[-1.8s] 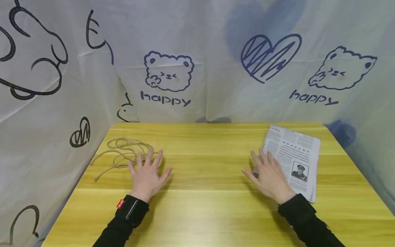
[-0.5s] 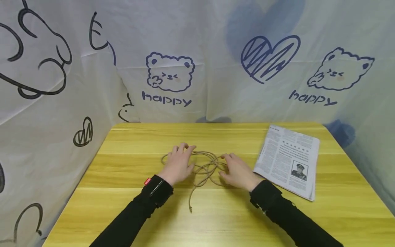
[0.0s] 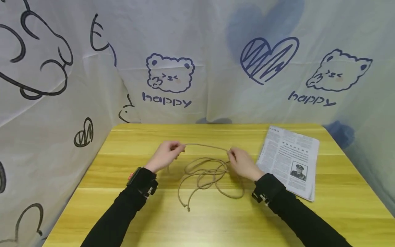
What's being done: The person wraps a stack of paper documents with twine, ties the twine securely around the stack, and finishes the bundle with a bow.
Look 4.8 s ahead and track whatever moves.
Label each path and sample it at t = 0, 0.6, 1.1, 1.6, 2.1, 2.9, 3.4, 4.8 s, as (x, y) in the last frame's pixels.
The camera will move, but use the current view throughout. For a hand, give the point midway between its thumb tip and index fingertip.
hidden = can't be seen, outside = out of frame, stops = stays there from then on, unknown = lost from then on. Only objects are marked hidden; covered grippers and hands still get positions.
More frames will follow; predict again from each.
tan twine: (207, 170) (205, 162) (203, 158) (203, 160) (209, 156) (211, 158) (202, 157) (210, 168)
left hand: (184, 148) (130, 140) (142, 140) (181, 166) (195, 166) (198, 158) (185, 163) (133, 148)
right hand: (226, 155) (274, 134) (269, 127) (232, 177) (242, 138) (220, 204) (237, 187) (287, 140)

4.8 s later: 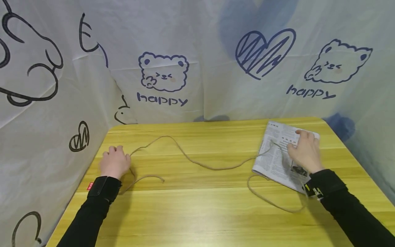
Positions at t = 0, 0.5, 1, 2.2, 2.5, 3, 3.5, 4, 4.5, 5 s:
tan twine: (209, 167) (205, 169) (211, 153) (200, 136) (199, 142) (200, 149) stops
left hand: (129, 150) (192, 160) (194, 150) (130, 140) (137, 137) (150, 175) (157, 190) (131, 172) (159, 167) (158, 172)
right hand: (285, 136) (230, 168) (230, 173) (266, 135) (256, 134) (240, 162) (247, 171) (257, 155) (252, 160) (252, 162)

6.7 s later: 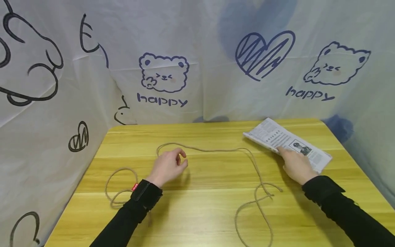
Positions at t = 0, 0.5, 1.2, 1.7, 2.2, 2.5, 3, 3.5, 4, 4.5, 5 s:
tan twine: (204, 151) (204, 151) (204, 151) (204, 151) (204, 151) (204, 151) (204, 151) (204, 151) (178, 154) (178, 159) (180, 162)
stack of folded newspapers: (287, 144) (264, 133) (217, 145) (217, 174) (216, 159) (207, 152) (202, 159) (203, 159) (204, 160) (207, 163) (209, 167)
left hand: (185, 157) (203, 142) (188, 140) (185, 153) (186, 154) (185, 152) (173, 146) (177, 146) (175, 154) (174, 158) (175, 161)
right hand: (276, 152) (267, 141) (239, 149) (233, 156) (230, 152) (222, 146) (224, 153) (224, 155) (227, 151) (229, 159) (234, 160)

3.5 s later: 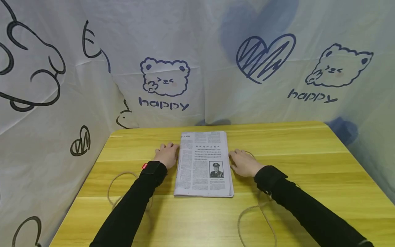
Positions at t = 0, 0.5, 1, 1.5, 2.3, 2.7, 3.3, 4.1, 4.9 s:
tan twine: (178, 147) (179, 157) (179, 163) (181, 165) (181, 169) (181, 172) stops
stack of folded newspapers: (204, 163) (206, 163) (208, 167) (211, 171) (211, 173) stops
left hand: (179, 149) (177, 158) (176, 161) (176, 164) (185, 168) (186, 172) (182, 172) (139, 175) (121, 201)
right hand: (226, 158) (229, 154) (231, 162) (236, 163) (235, 168) (234, 172) (237, 173) (269, 165) (274, 180)

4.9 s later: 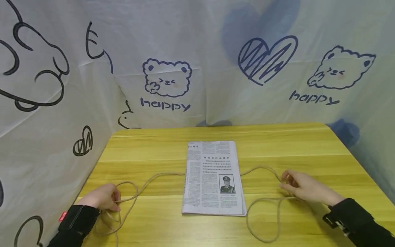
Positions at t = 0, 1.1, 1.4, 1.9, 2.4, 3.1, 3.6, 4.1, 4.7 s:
tan twine: (183, 174) (215, 160) (216, 162) (215, 161) (216, 159) (231, 162) (219, 162) (215, 163) (216, 166)
right hand: (275, 182) (279, 191) (274, 199) (278, 201) (270, 201) (239, 173) (241, 160) (248, 162) (249, 171)

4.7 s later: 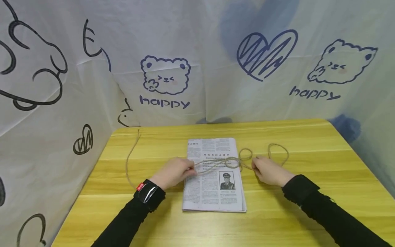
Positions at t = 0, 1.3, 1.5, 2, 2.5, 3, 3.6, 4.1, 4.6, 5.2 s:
tan twine: (215, 163) (209, 166) (209, 166) (209, 168) (208, 170) (209, 169) (210, 168) stops
stack of folded newspapers: (214, 173) (206, 173) (207, 173) (207, 173) (205, 173) (205, 173) (208, 173) stops
left hand: (193, 171) (186, 173) (187, 169) (184, 176) (181, 175) (179, 173) (189, 169) (191, 169) (188, 159) (186, 161)
right hand: (249, 167) (234, 155) (228, 160) (232, 168) (232, 168) (233, 167) (229, 168) (236, 167) (237, 168) (244, 166)

